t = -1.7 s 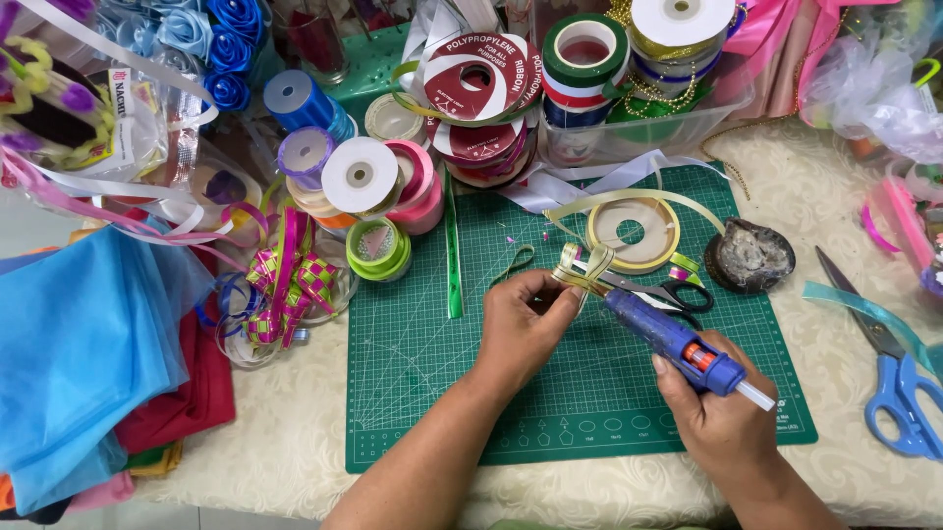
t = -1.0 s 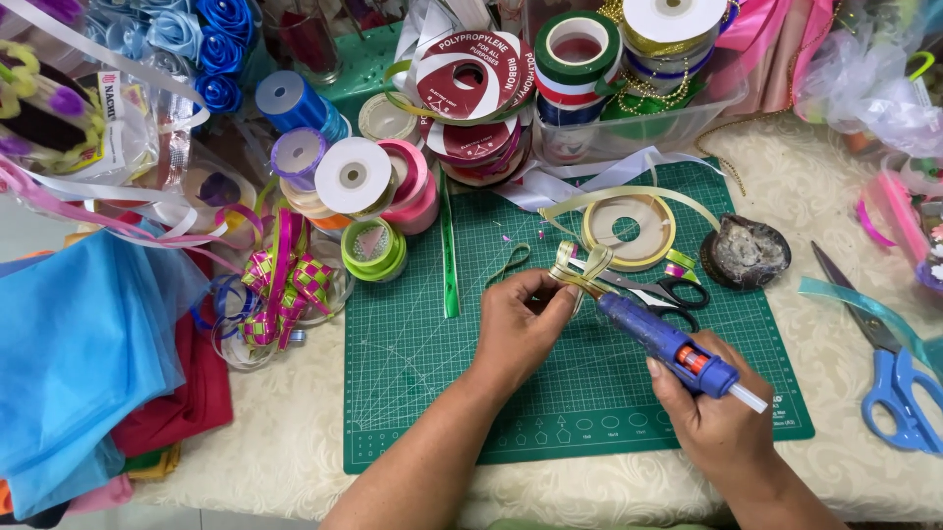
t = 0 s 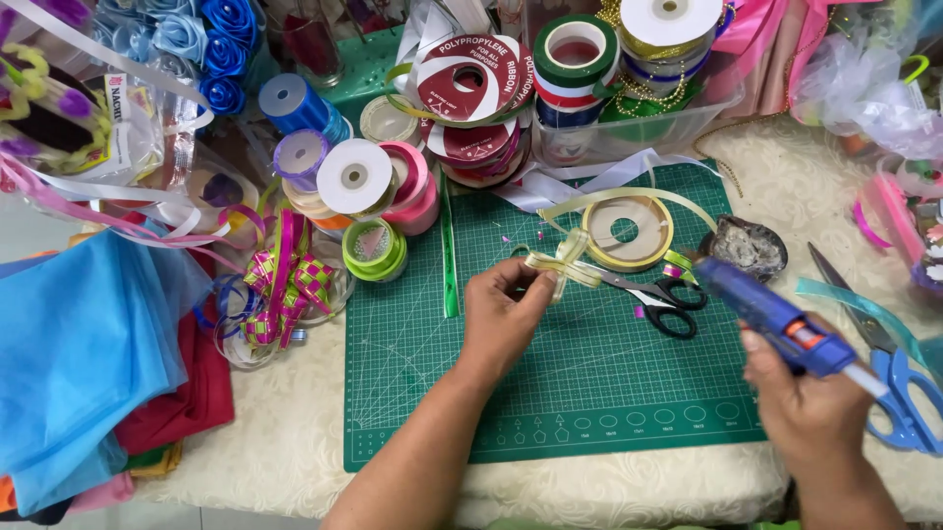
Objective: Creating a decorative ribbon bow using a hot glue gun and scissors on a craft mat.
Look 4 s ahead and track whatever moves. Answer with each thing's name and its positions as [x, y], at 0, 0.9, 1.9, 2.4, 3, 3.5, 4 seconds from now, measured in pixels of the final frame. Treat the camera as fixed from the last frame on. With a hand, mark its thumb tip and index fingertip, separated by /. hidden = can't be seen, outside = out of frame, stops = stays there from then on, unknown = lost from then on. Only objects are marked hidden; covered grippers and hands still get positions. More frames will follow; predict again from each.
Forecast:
blue hot glue gun: [776, 319] [818, 285] stops
gold ribbon bow: [564, 266] [478, 217] [536, 245] [546, 250] stops
gold ribbon loop: hidden [558, 275] [572, 287] [561, 273] [569, 258] [563, 246] [552, 240]
left hand: [553, 274]/[556, 281] [471, 228]/[477, 235] [530, 252]/[533, 259] [534, 257]/[536, 261] [537, 256]/[537, 259] [553, 261]/[555, 265] [551, 260]/[553, 265]
right hand: [752, 341]/[761, 334] [604, 274]/[591, 273] [571, 288]/[571, 276] [562, 292]/[567, 280] [583, 265]/[592, 266] [575, 253]/[577, 257] [567, 255]/[564, 254]

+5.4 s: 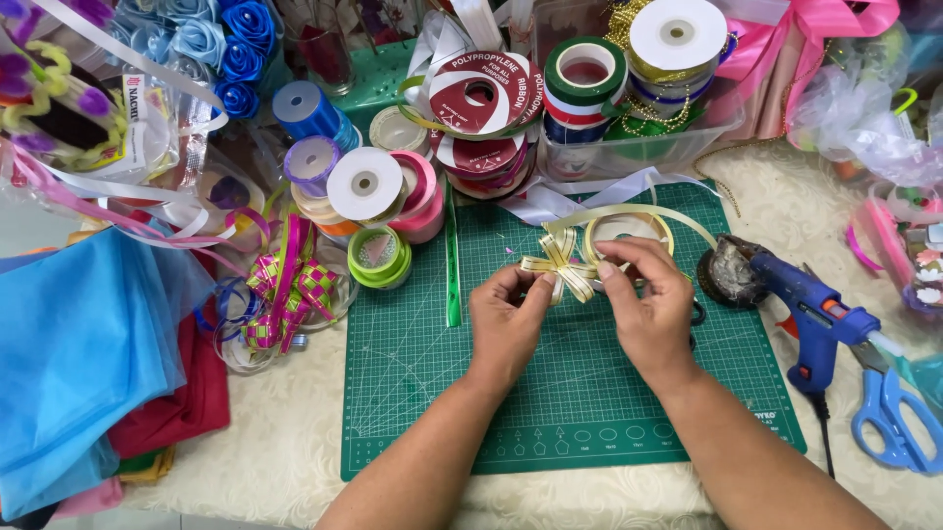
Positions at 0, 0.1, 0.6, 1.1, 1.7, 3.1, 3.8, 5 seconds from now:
gold ribbon bow: [560, 266] [568, 271] [575, 286] [572, 289] [572, 283] [573, 289] [575, 296] [491, 243]
left hand: [553, 274]/[554, 280] [562, 281]/[562, 287] [568, 291]/[568, 297] [572, 295]/[570, 298] [565, 286]/[565, 285] [564, 299]/[543, 245] [566, 310]/[546, 258] [479, 250]/[437, 213]
right hand: [603, 263]/[596, 247] [596, 264]/[584, 251] [580, 285]/[584, 288] [576, 293]/[584, 298] [598, 263]/[591, 272] [578, 301]/[581, 265] [576, 313]/[582, 271] [806, 377]/[841, 344]

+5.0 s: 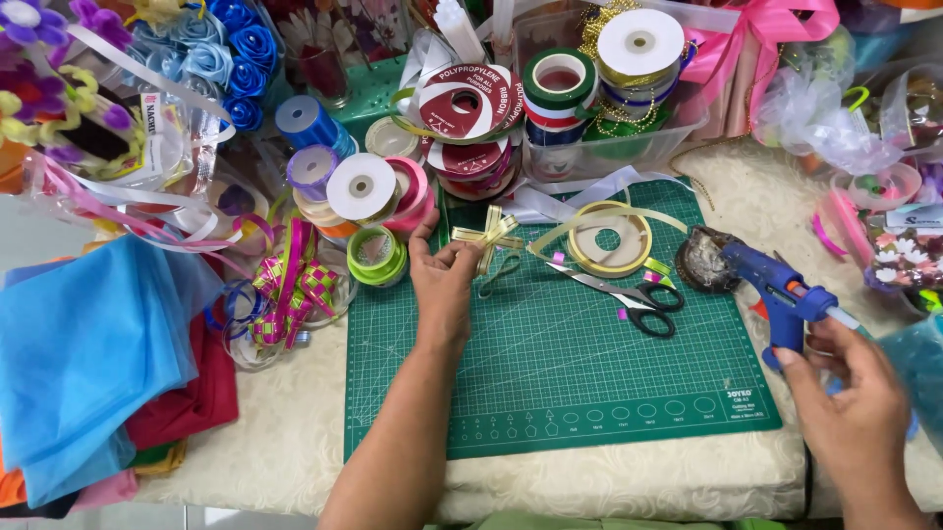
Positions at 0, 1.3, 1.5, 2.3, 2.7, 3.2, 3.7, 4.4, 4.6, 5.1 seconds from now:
blue hot glue gun: [781, 291] [609, 315] [608, 314] [606, 319] [605, 319] [702, 330] [777, 282] [778, 294] stops
gold ribbon bow: [488, 238] [533, 260] [533, 260] [537, 261] [536, 261] [506, 245] [459, 224] [452, 224] [458, 225] [522, 254]
gold ribbon loop: [498, 275] [498, 275] [498, 275] [498, 275] [498, 275] [498, 275] [498, 275] [496, 278] [509, 278] [556, 261]
left hand: [476, 245]/[436, 213] [524, 267]/[479, 222] [526, 268]/[480, 222] [526, 269]/[483, 224] [526, 268]/[483, 224] [498, 254]/[449, 214] [449, 231]/[403, 208] [447, 236]/[395, 212] [450, 238]/[398, 214] [516, 264]/[471, 229]
right hand: [787, 355]/[818, 323] [598, 341]/[609, 334] [596, 342]/[610, 340] [597, 343]/[613, 346] [597, 345]/[612, 345] [688, 350]/[709, 339] [764, 302]/[790, 263] [505, 271]/[503, 269] [525, 284]/[517, 279] [560, 279]/[560, 268]

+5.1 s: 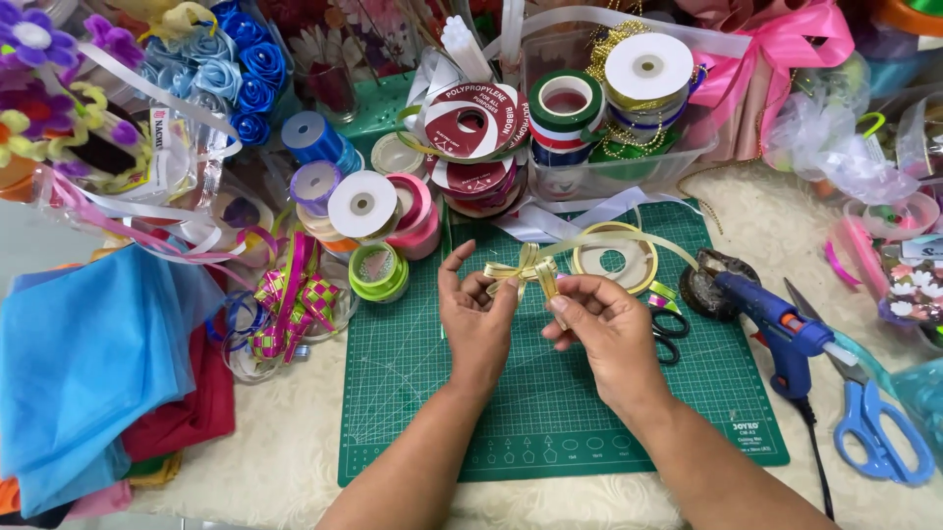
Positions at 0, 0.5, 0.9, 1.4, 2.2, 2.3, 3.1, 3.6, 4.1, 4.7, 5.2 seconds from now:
gold ribbon bow: [520, 272] [530, 273] [540, 277] [544, 282] [545, 281] [544, 280] [543, 283] [501, 274] [484, 262] [517, 321] [521, 334]
long gold ribbon strip: [619, 236] [619, 236] [619, 236] [619, 236] [619, 236] [619, 236] [619, 236] [612, 242] [609, 241] [523, 205] [511, 260]
left hand: [514, 282]/[470, 246] [521, 290]/[479, 250] [534, 301]/[493, 254] [542, 300]/[498, 254] [550, 303]/[502, 254] [542, 297]/[502, 252] [543, 299]/[496, 250] [504, 279]/[453, 242] [489, 260]/[478, 247] [515, 314]/[492, 265] [522, 315]/[521, 294]
right hand: [557, 300]/[557, 289] [551, 307]/[561, 296] [551, 298]/[572, 294] [551, 293]/[571, 287] [553, 294]/[576, 288] [551, 295]/[574, 285] [550, 304]/[570, 267] [607, 275]/[627, 253] [569, 288]/[567, 281] [548, 248]/[523, 232] [588, 262]/[586, 251]

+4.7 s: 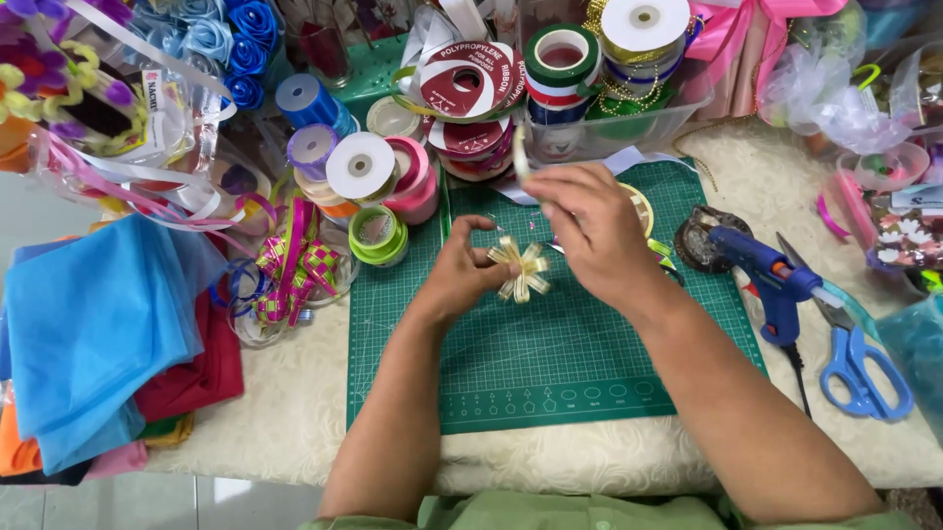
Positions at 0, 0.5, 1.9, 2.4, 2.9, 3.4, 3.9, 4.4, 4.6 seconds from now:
gold ribbon bow: [519, 268] [522, 279] hidden [550, 265] stops
long gold ribbon strip: [522, 155] [512, 208] stops
gold ribbon spool: [634, 213] [595, 218] [593, 288] [617, 311] [589, 340] [587, 328] stops
black-handled scissors: [663, 268] [663, 268] [663, 268] [663, 268] [663, 268] [627, 272] [661, 315] [702, 398] [664, 424]
left hand: [515, 274]/[491, 227] [521, 275]/[520, 255] [571, 281]/[562, 267] [577, 295]/[566, 297] [551, 379]/[564, 371] [549, 392]/[557, 381] [568, 316]/[567, 317] [561, 320]/[542, 292] [559, 316]/[561, 313]
right hand: [546, 203]/[521, 187] [585, 220]/[584, 210] [580, 312]/[584, 313] [594, 338]/[599, 337] [632, 330]/[650, 341] [654, 304]/[649, 275] [684, 353]/[703, 340] [712, 422]/[701, 437] [664, 454]/[678, 469]

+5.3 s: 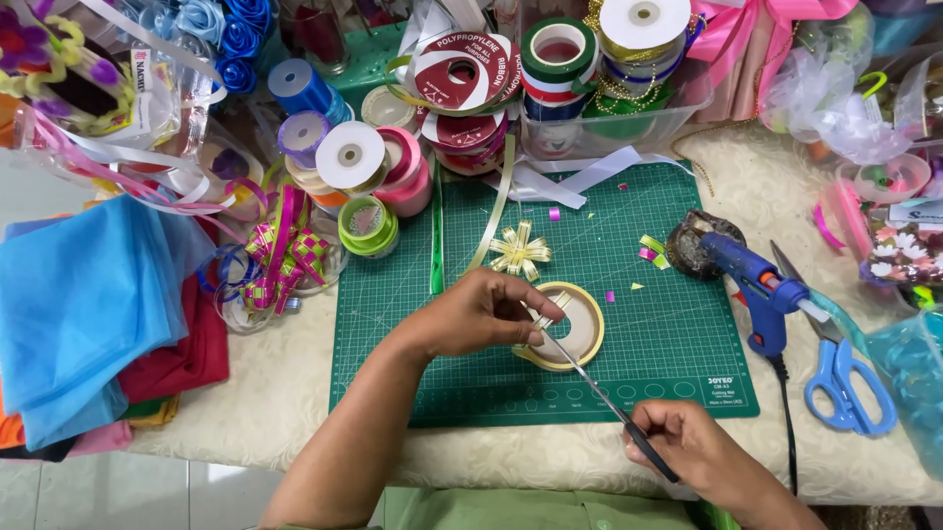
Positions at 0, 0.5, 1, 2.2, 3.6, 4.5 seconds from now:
gold ribbon spool: [561, 325] [561, 325] [561, 325] [573, 318] [604, 192] [604, 192]
black-handled scissors: [614, 411] [608, 407] [606, 406] [668, 320] stops
short gold ribbon piece: hidden hidden [555, 315] [471, 269] [560, 252] [561, 266]
left hand: [541, 336]/[561, 316] [541, 344]/[563, 324] [540, 344]/[561, 324] [474, 288]/[470, 277] [551, 257]/[538, 223] [553, 272]/[560, 243]
right hand: [627, 432]/[638, 455] [618, 433]/[638, 453] [617, 441]/[642, 455] [583, 374]/[576, 355] [562, 275]/[560, 266] [567, 275]/[563, 273]

